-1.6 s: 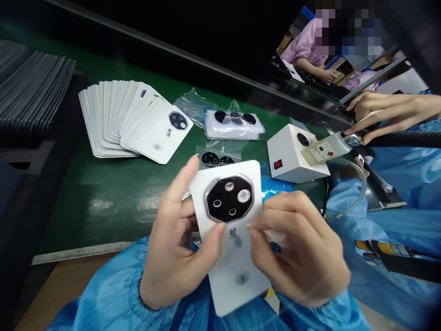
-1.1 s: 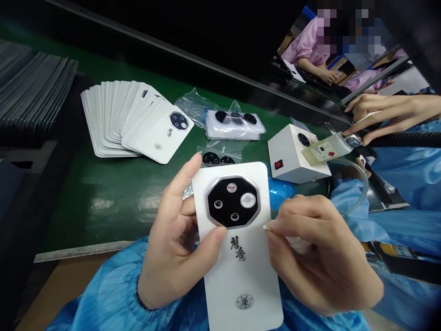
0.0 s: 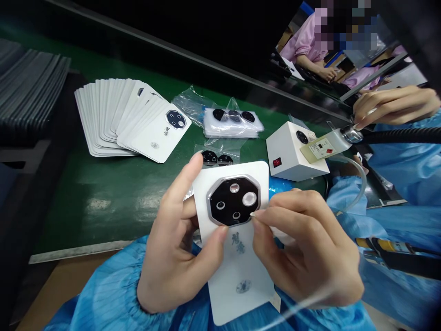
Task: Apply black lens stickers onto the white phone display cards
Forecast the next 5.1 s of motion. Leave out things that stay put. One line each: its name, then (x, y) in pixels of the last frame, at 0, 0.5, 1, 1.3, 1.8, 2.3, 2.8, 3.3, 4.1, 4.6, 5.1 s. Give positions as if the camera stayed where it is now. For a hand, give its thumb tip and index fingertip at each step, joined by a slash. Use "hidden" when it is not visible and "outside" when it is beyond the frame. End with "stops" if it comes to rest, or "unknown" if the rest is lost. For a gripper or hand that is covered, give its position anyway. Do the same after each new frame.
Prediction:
white phone display card: (237, 242) (235, 237) (232, 229) (239, 240) (245, 257) (244, 246) (245, 238) (244, 237) (248, 239) (257, 258) (256, 245)
small white wiping cloth: hidden hidden hidden (278, 241) (310, 251) (290, 242) (275, 235) (282, 239) (296, 245) (319, 249) (305, 245)
left hand: (221, 225)/(196, 155) (223, 224)/(198, 156) (223, 227)/(205, 166) (224, 226)/(198, 157) (227, 232)/(194, 154) (229, 235)/(206, 157) (234, 230)/(228, 162) (237, 229)/(245, 166) (239, 230)/(224, 164) (239, 241)/(219, 165) (241, 235)/(228, 166)
right hand: (259, 217)/(256, 225) (247, 219)/(240, 223) (244, 216)/(238, 219) (256, 223)/(253, 232) (281, 230)/(284, 242) unknown

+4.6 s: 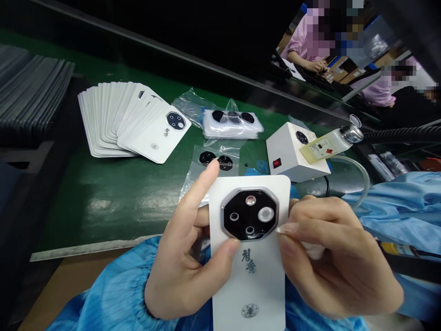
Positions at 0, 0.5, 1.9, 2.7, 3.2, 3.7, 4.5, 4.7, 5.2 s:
white phone display card: (249, 257) (248, 245) (245, 234) (242, 224) (249, 239) (255, 265) (242, 224) (244, 226) (261, 269)
small white wiping cloth: (311, 249) (298, 245) (272, 237) (264, 233) (284, 245) (277, 240) (265, 234) (266, 231) (330, 258)
left hand: (233, 241)/(212, 164) (236, 235)/(221, 165) (236, 232)/(231, 170) (233, 229)/(245, 175) (234, 234)/(233, 171) (230, 241)/(220, 166) (234, 233)/(239, 182) (235, 231)/(239, 176) (243, 247)/(227, 169)
right hand: (288, 227)/(288, 236) (273, 226)/(272, 233) (255, 219)/(249, 224) (250, 219)/(243, 227) (261, 231)/(260, 237) unknown

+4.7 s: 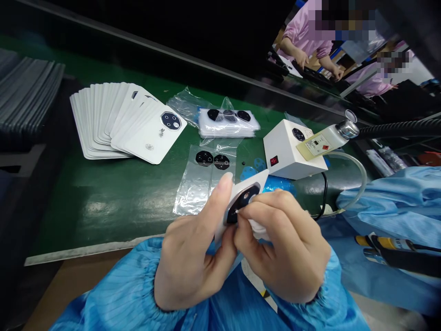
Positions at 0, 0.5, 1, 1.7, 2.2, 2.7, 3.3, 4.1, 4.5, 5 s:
white phone display card: (235, 224) (250, 268) (223, 239) (237, 268) (261, 281) (263, 282) (263, 279) (260, 286) (256, 276) (249, 261)
black lens sticker: (221, 162) (221, 162) (221, 162) (221, 162) (221, 162) (222, 159) (220, 159) (215, 160) (215, 162) (335, 180)
small white wiping cloth: (258, 229) (319, 254) (298, 222) hidden hidden hidden hidden hidden hidden hidden
left hand: (229, 230)/(227, 174) (235, 246)/(215, 168) (208, 213)/(175, 155) (227, 239)/(196, 174) (241, 248)/(213, 178) (244, 247)/(214, 175) (244, 248)/(215, 176) (242, 249)/(215, 177) (239, 241)/(217, 172) (238, 230)/(217, 167)
right hand: (247, 212)/(243, 221) (286, 232)/(297, 243) (271, 208)/(276, 210) (224, 169)/(225, 160) (224, 163)/(226, 157) (222, 162)/(225, 156) (222, 163)/(225, 156) (223, 163)/(223, 156) (225, 169)/(228, 160) (318, 203)/(323, 156)

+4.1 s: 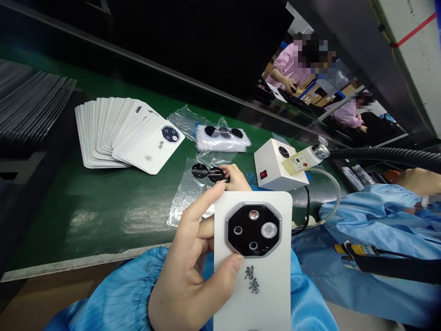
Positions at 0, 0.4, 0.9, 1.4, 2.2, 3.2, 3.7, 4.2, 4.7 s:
white phone display card: (252, 274) (249, 268) (243, 258) (230, 250) (230, 244) (229, 245) (231, 247) (233, 251) (234, 255)
black lens sticker: (216, 174) (219, 176) (307, 191) (284, 197) (238, 211) (239, 213) (239, 215) (242, 215) (243, 218)
left hand: (237, 249)/(218, 188) (234, 243)/(219, 184) (233, 234)/(218, 180) (214, 206)/(211, 174) (219, 207)/(218, 175) (220, 210)/(221, 179) (219, 214)/(220, 180) (224, 220)/(220, 176) (225, 220)/(221, 175)
right hand: (217, 175)/(218, 168) (220, 181)/(222, 172) (296, 210)/(299, 173) (276, 216)/(298, 183) (244, 224)/(249, 195) (247, 227)/(250, 199) (248, 229)/(251, 202) (254, 229)/(255, 202) (253, 231)/(255, 203)

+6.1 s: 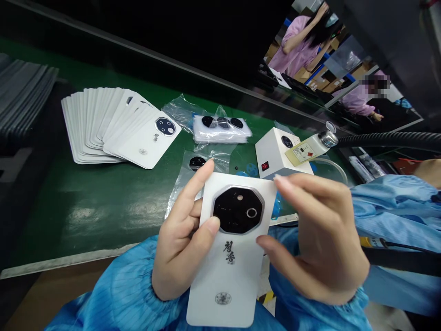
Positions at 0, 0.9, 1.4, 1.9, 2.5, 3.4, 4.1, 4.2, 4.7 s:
white phone display card: (229, 250) (232, 244) (233, 244) (235, 246) (236, 244) (237, 242) (239, 250) (239, 250) (233, 238)
left hand: (221, 212)/(208, 165) (234, 219)/(236, 223) (233, 220)/(236, 233) (233, 223)/(233, 246) (231, 224)/(236, 248) (231, 223)/(246, 245) (240, 226)/(253, 234) (240, 227)/(252, 233) (231, 225)/(238, 238)
right hand: (266, 225)/(272, 184) (257, 194)/(261, 204) (251, 209)/(247, 219) (244, 224)/(247, 230) (237, 230)/(243, 229) (245, 226)/(248, 233) (266, 217)/(263, 244) (265, 216)/(260, 242) (241, 223)/(230, 212)

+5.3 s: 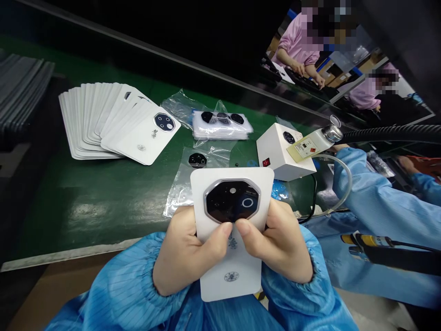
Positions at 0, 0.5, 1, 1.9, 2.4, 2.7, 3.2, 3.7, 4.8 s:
white phone display card: (232, 236) (233, 237) (234, 241) (246, 259) (247, 262) (244, 258) (217, 222) (248, 95) (289, 75)
black lens sticker: (232, 201) (234, 198) (237, 201) (251, 218) (252, 219) (249, 215) (217, 184) (256, 101) (281, 77)
white phone display card: (148, 137) (148, 137) (148, 137) (148, 137) (148, 137) (148, 137) (148, 137) (148, 137) (183, 195)
left hand: (229, 222)/(241, 226) (221, 212)/(217, 244) (224, 216)/(215, 247) (224, 235)/(237, 247) (222, 236)/(231, 253) (224, 227)/(233, 248) (206, 190)/(212, 204) (185, 166)/(189, 153) (115, 159)/(159, 153)
right hand: (236, 218)/(240, 221) (250, 212)/(245, 225) (241, 224)/(251, 232) (266, 237)/(267, 256) (266, 237)/(261, 259) (260, 233)/(255, 255) (235, 162)/(237, 171) (258, 95)/(255, 98) (177, 136)/(174, 110)

